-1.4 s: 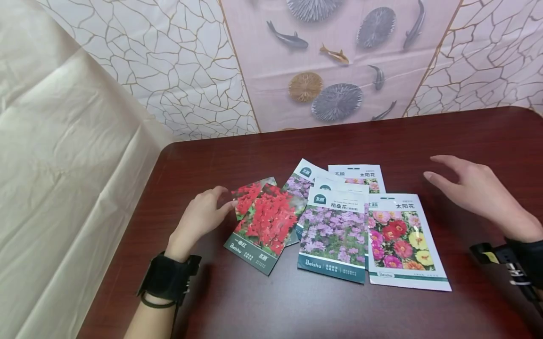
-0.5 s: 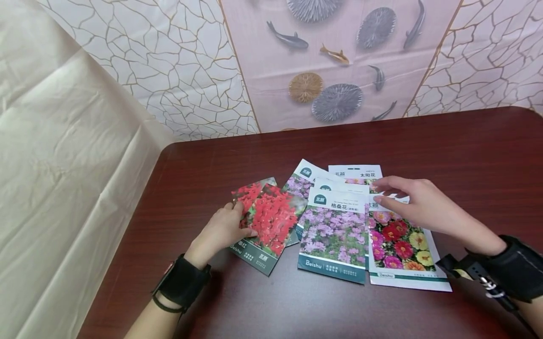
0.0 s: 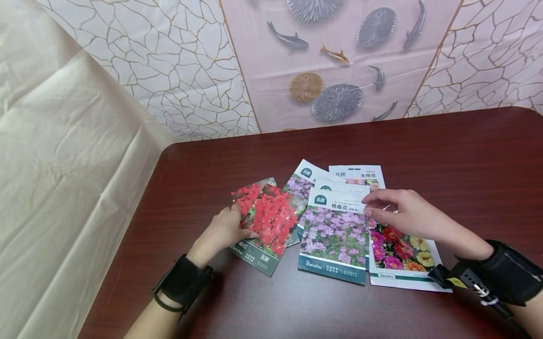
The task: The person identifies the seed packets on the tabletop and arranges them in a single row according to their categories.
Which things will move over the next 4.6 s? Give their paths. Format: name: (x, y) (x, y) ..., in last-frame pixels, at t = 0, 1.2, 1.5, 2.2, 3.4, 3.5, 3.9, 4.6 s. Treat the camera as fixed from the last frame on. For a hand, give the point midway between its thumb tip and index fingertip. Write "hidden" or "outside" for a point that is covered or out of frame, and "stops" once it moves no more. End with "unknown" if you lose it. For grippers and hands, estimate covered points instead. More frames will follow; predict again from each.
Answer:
red flower seed packet: (266, 227) (245, 212) (232, 205) (194, 202) (180, 210) (180, 210) (180, 210) (175, 208)
left hand: (253, 220) (231, 208) (216, 203) (181, 203) (163, 212) unknown
right hand: (369, 208) (383, 208) (395, 203) (415, 196) (426, 196) (426, 196) (424, 196) (430, 194)

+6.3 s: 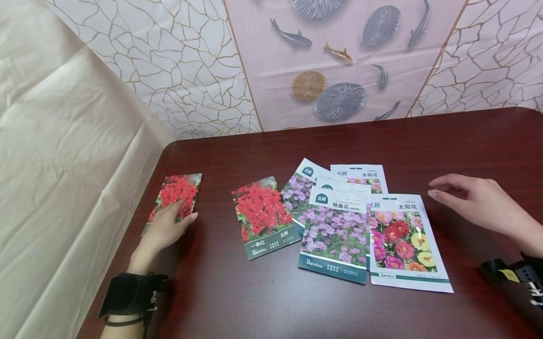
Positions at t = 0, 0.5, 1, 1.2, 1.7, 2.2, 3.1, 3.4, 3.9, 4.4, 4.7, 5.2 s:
red flower seed packet: (264, 217) (264, 217) (264, 217) (264, 217) (264, 217) (267, 216) (275, 217) (277, 215) (276, 209) (274, 209) (268, 207) (257, 201)
left hand: (197, 205) (213, 204) (234, 209) (237, 209) (240, 210) (242, 210) (251, 215) (252, 216) (257, 221) (256, 224) (250, 218) (240, 211)
right hand: (432, 190) (416, 187) (379, 192) (360, 195) (322, 204) (308, 211) (302, 220) (305, 218) (308, 215) (308, 217) (312, 214) (326, 202)

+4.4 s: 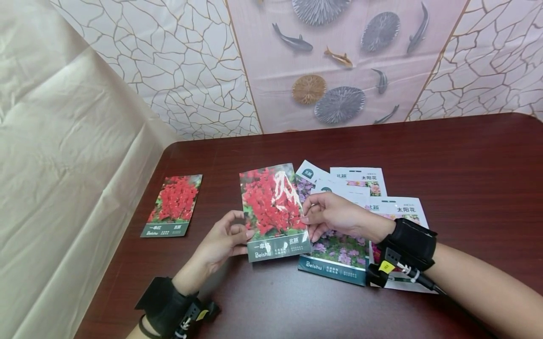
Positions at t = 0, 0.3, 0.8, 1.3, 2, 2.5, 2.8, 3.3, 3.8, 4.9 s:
red flower seed packet: (274, 211) (268, 208) (257, 203) (243, 199) (231, 201) (227, 200) (225, 200) (225, 201) (226, 201) (218, 200)
left hand: (256, 225) (250, 219) (240, 212) (226, 205) (215, 203) (209, 204) (207, 207) (228, 211) (247, 229) (238, 228)
right hand: (307, 219) (312, 215) (326, 204) (349, 197) (378, 196) (390, 198) (393, 200) (391, 208) (382, 217) (382, 223)

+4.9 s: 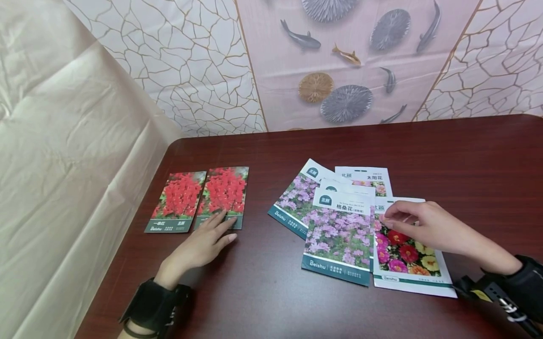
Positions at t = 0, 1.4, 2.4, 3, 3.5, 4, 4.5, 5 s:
purple flower seed packet: (305, 197) (305, 197) (305, 197) (305, 197) (300, 195) (296, 194) (280, 193) (277, 193)
white multicolored flower seed packet: (409, 245) (409, 245) (409, 245) (409, 245) (410, 241) (411, 238) (412, 234) (414, 234)
left hand: (242, 225) (254, 214) (306, 229) (307, 239) unknown
right hand: (387, 223) (389, 217) (359, 225) (341, 251) unknown

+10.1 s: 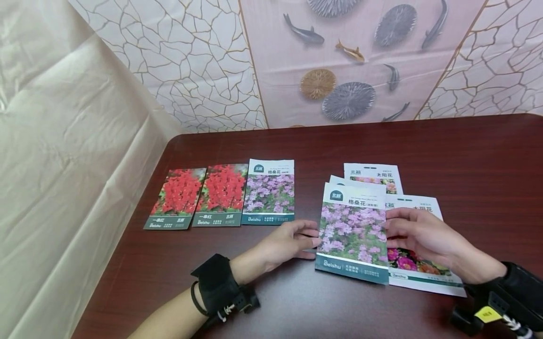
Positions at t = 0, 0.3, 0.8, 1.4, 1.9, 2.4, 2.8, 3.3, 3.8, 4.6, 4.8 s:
purple flower seed packet: (353, 231) (357, 232) (352, 230) (336, 228) (310, 206) (289, 196) (293, 195) (305, 196) (314, 197) (324, 197) (326, 196)
purple flower seed packet: (356, 183) (356, 183) (356, 183) (356, 183) (356, 183) (356, 183) (352, 221) (365, 218) (385, 218) (412, 217) (417, 217)
white multicolored flower seed packet: (419, 243) (419, 243) (419, 243) (419, 243) (419, 243) (419, 243) (416, 238) (431, 238) (454, 240) (484, 241) (489, 242)
white multicolored flower seed packet: (376, 179) (376, 179) (376, 179) (376, 179) (376, 179) (376, 179) (375, 179) (387, 177) (408, 178) (435, 176) (440, 176)
left hand: (324, 234) (327, 235) (325, 234) (311, 232) (289, 217) (269, 203) (273, 202) (285, 200) (295, 200) (303, 200) (306, 200)
right hand: (385, 219) (388, 223) (384, 221) (371, 222) (361, 226) (353, 236) (351, 247) (363, 245) (381, 246) (403, 242) (407, 240)

